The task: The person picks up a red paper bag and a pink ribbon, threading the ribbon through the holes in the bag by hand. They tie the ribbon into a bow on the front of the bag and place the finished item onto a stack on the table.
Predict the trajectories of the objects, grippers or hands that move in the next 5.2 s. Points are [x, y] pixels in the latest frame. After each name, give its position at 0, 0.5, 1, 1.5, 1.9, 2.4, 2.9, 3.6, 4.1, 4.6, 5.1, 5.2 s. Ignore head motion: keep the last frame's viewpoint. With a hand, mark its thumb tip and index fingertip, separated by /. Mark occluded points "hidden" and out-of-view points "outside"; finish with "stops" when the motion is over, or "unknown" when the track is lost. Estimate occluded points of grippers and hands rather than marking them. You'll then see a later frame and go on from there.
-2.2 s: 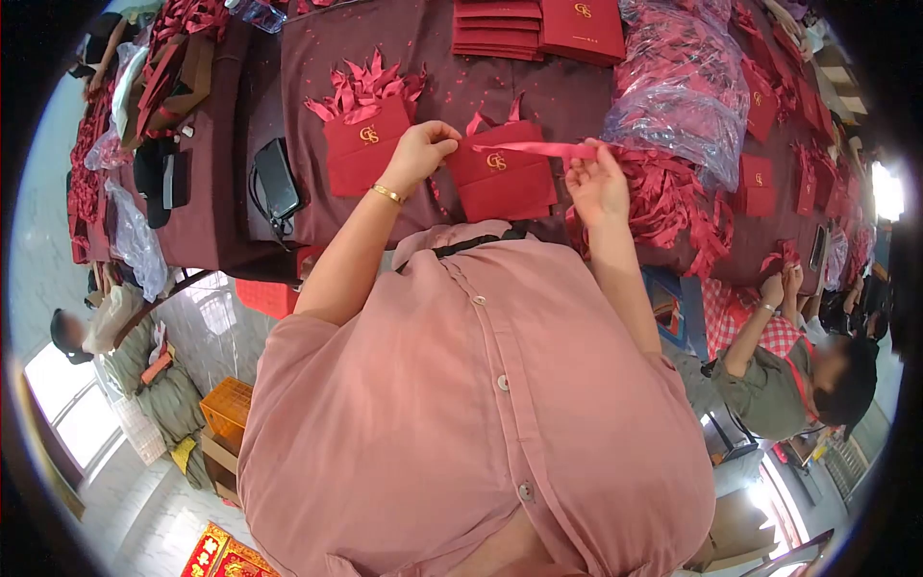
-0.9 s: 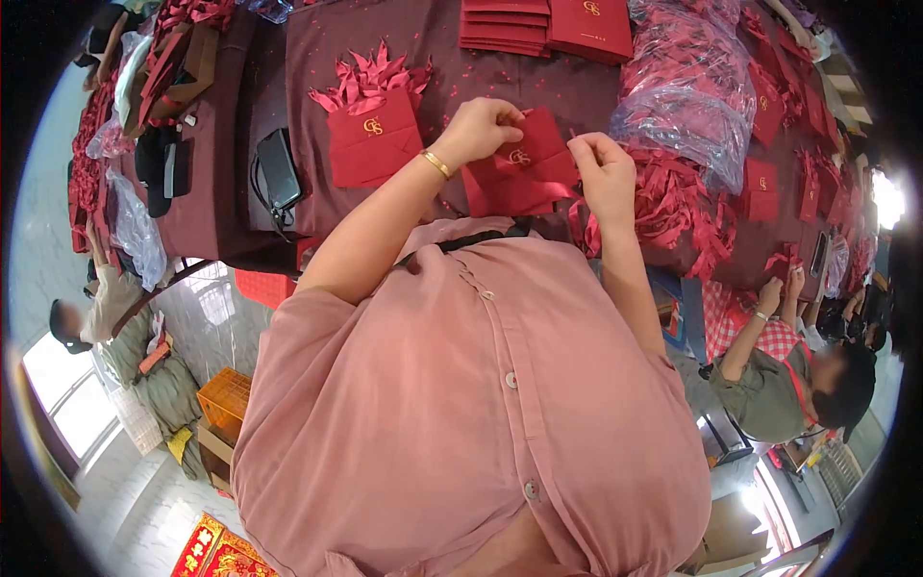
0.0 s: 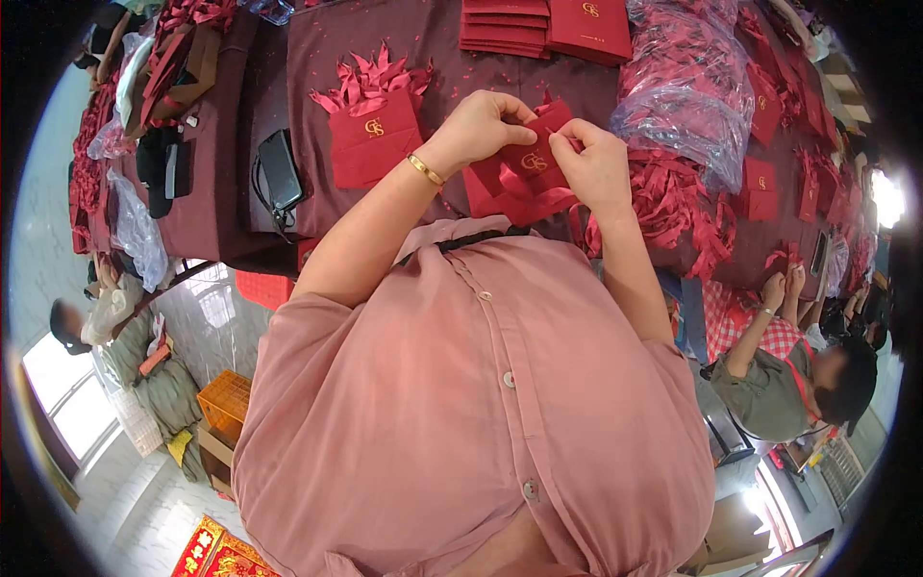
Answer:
pink ribbon: [525, 190] [518, 194] [497, 189] [498, 189] [498, 194] [513, 199] [516, 197] [518, 219] stops
left hand: [532, 137]/[535, 128] [527, 152]/[523, 135] [516, 156]/[519, 142] [512, 148]/[513, 132] [521, 153]/[524, 138] [522, 143]/[527, 127] [533, 146]/[530, 138] [520, 152]/[525, 156] [530, 156]/[534, 156] [526, 144]/[528, 149] [529, 152]/[532, 152] [530, 153]/[531, 147]
right hand: [557, 134]/[561, 135] [550, 135]/[555, 138] [533, 151]/[535, 158] [529, 140]/[531, 145] [534, 141]/[535, 153] [559, 136]/[554, 127] [563, 141]/[563, 132] [559, 146]/[564, 132] [564, 149]/[573, 135] [543, 163]/[547, 158] [549, 160]/[555, 163] [549, 161]/[556, 163]

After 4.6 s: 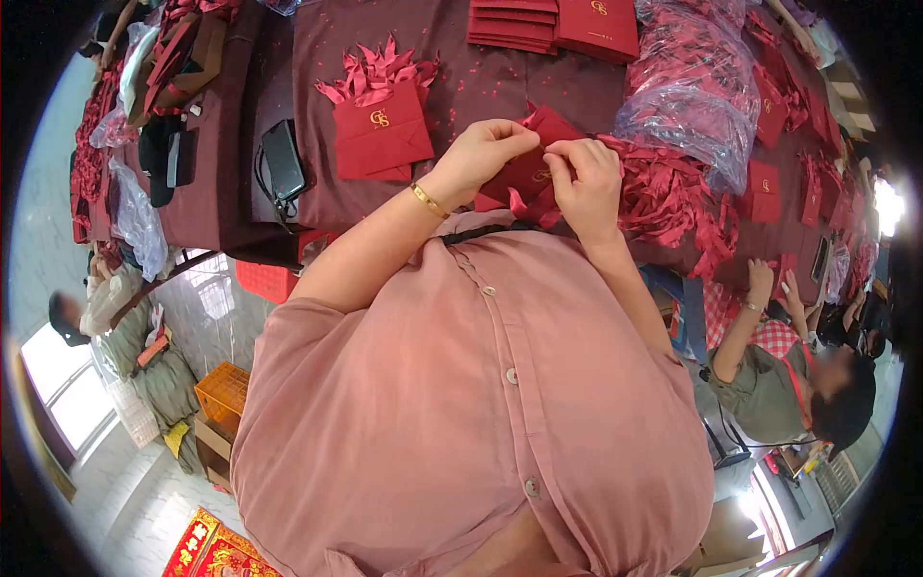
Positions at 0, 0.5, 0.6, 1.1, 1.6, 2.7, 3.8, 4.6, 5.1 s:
red paper bag with gold logo: [534, 169] [533, 171] [534, 171] [537, 176] [546, 173] [540, 174] [551, 175] [393, 113] [382, 122]
pink ribbon: [525, 211] [525, 208] [525, 206] [543, 195] [533, 171] [544, 170] [535, 175] [392, 72] [381, 90]
red paper bag with gold logo: hidden hidden hidden hidden hidden hidden [486, 171] [486, 171] [517, 160]
left hand: [533, 138]/[535, 143] [536, 146]/[538, 146] [537, 147]/[537, 141] [520, 165]/[525, 161] [472, 135]/[483, 130] [491, 167]/[487, 162] [494, 92]/[491, 103] [371, 108]/[354, 84] [483, 147]/[483, 116]
right hand: [550, 157]/[554, 152] [555, 155]/[561, 157] [555, 155]/[563, 158] [567, 141]/[571, 130] [566, 163]/[570, 157] [564, 159]/[566, 153] [582, 163]/[576, 149] [553, 142]/[562, 140] [543, 169]/[566, 161]

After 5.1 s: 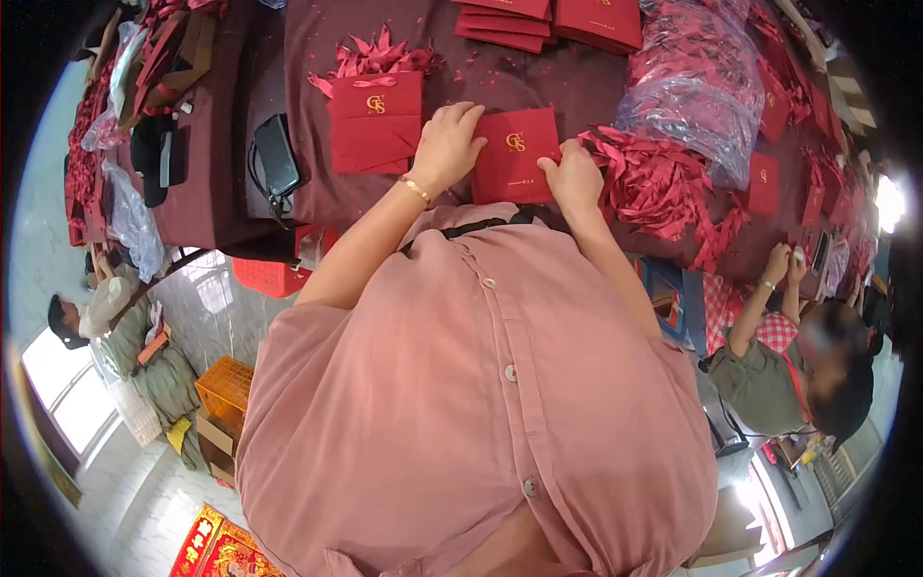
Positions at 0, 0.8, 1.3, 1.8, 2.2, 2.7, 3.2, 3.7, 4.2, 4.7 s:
red paper bag with gold logo: [516, 153] [510, 156] [505, 151] [504, 132] [520, 158] [515, 162] [511, 166] [509, 140] [512, 108] [502, 143]
pink ribbon: hidden hidden [569, 147] [573, 138] [579, 137] [542, 143] [531, 140] [520, 137] [512, 123] [520, 160]
left hand: [481, 140]/[481, 108] [472, 140]/[472, 127] [461, 132]/[464, 124] [455, 110]/[462, 101] [485, 134]/[495, 124] [489, 138]/[499, 128] [493, 139]/[501, 125] [476, 126]/[486, 106] [460, 111]/[463, 85] [463, 116]/[460, 105]
right hand: [543, 161]/[567, 153] [569, 201]/[582, 204] [575, 152]/[582, 145] [572, 118]/[571, 116] [548, 123]/[546, 117] [518, 137]/[524, 135] [517, 136]/[528, 135] [571, 104]/[577, 109] [564, 138]/[541, 154] [555, 121]/[551, 113]

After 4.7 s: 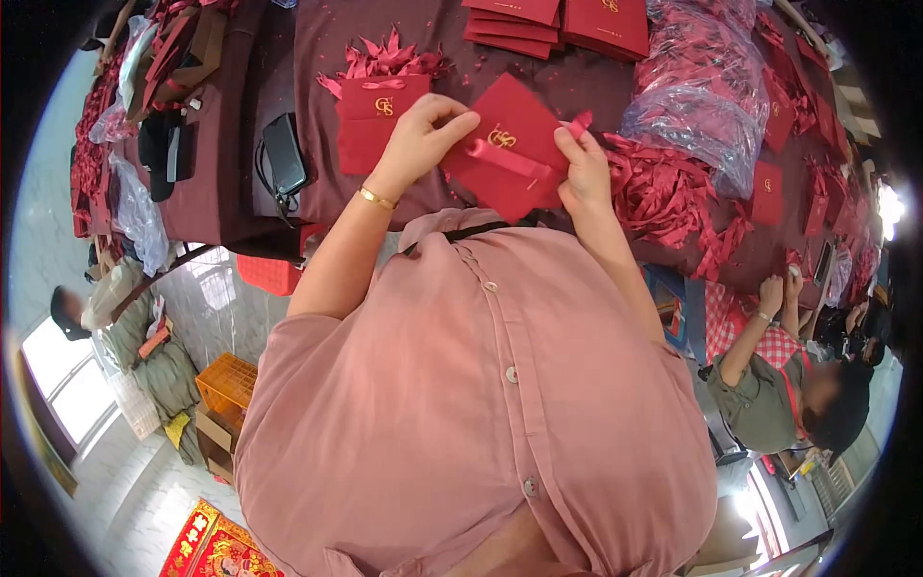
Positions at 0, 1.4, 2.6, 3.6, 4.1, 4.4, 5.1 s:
red paper bag with gold logo: [508, 149] [523, 147] [524, 159] [523, 156] [521, 163] [531, 162] [529, 176]
pink ribbon: [525, 166] [520, 192] [528, 201] [520, 202] [527, 189] [548, 177] [546, 204]
left hand: [470, 121]/[467, 110] [497, 117]/[494, 110] [508, 134]/[512, 118] [513, 128]/[511, 110] [515, 134]/[509, 119] [499, 126]/[500, 113] [479, 139]/[490, 136]
right hand: [561, 128]/[557, 119] [557, 114]/[552, 112] [534, 132]/[537, 131] [533, 118]/[538, 120] [530, 119]/[535, 117] [575, 106]/[567, 95] [564, 148]/[561, 145]

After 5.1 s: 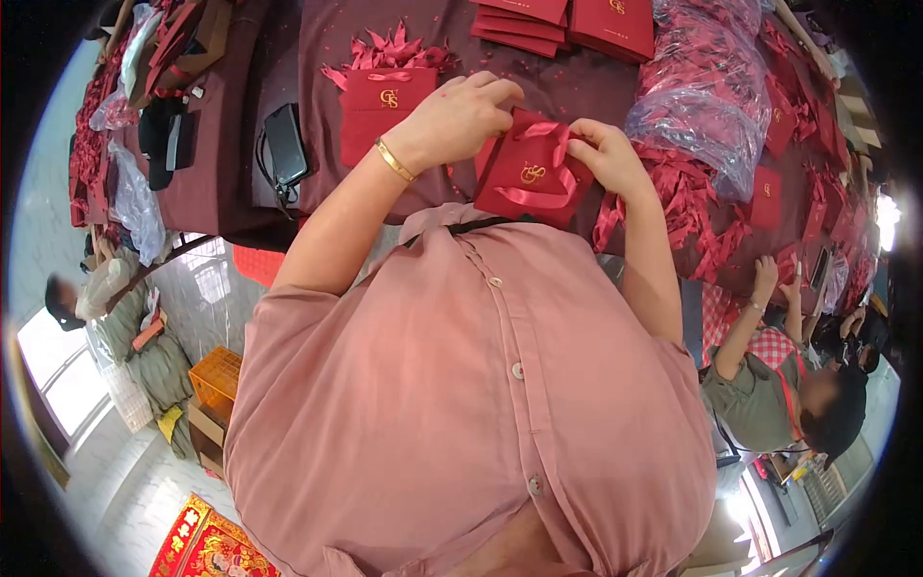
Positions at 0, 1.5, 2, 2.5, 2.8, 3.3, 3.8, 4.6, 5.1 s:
red paper bag with gold logo: [535, 170] [542, 159] [566, 152] [527, 140] [528, 141] [532, 148] [538, 151] [542, 161] [541, 162]
pink ribbon: [551, 199] [530, 175] [485, 113] [496, 83] [494, 84] [508, 83] [537, 82] [551, 93] [553, 94]
pink ribbon: hidden hidden hidden hidden [590, 152] [596, 158] [624, 166] [622, 173] [619, 177]
left hand: [487, 132]/[498, 129] [511, 117]/[506, 115] [458, 77]/[460, 80] [475, 117]/[467, 109] [494, 133]/[485, 111] [494, 140]/[485, 124] [504, 104]/[505, 103] [512, 116]/[515, 115] [518, 122]/[519, 119]
right hand: [570, 144]/[567, 141] [581, 142]/[577, 138] [605, 142]/[600, 139] [592, 147]/[591, 136] [585, 168]/[586, 160] [609, 140]/[606, 135] [548, 116]/[545, 110] [540, 130]/[542, 125] [538, 129]/[540, 125]

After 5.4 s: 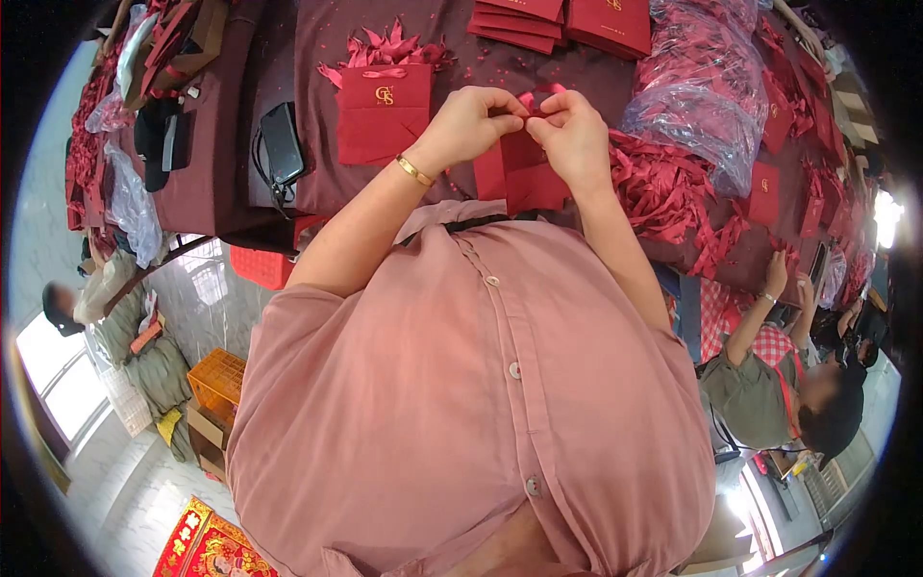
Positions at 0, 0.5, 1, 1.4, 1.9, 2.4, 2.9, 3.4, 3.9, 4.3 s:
red paper bag with gold logo: [538, 159] [522, 134] [521, 148] [521, 148] [519, 151] [535, 150] [537, 152] stops
pink ribbon: [545, 91] [511, 77] [519, 92] [521, 90] [519, 95] [517, 85] [512, 83] [520, 96] [529, 96] [529, 98]
pink ribbon: [614, 170] [553, 124] [557, 131] [552, 126] [569, 125] [615, 130] [561, 129] [552, 147] [536, 149] [537, 150]
left hand: [518, 122]/[521, 117] [486, 104]/[487, 99] [487, 121]/[490, 117] [487, 122]/[490, 118] [479, 119]/[484, 116] [494, 126]/[494, 122] [525, 115]/[522, 107] [524, 128]/[527, 114] [531, 128]/[534, 118] [535, 132]/[537, 119]
right hand: [535, 122]/[548, 107] [584, 139]/[576, 159] [617, 122]/[609, 124] [587, 122]/[573, 131] [615, 95]/[605, 96] [710, 126]/[703, 115] [572, 133]/[558, 128] [577, 139]/[575, 134] [566, 127]/[567, 123] [570, 127]/[572, 124]

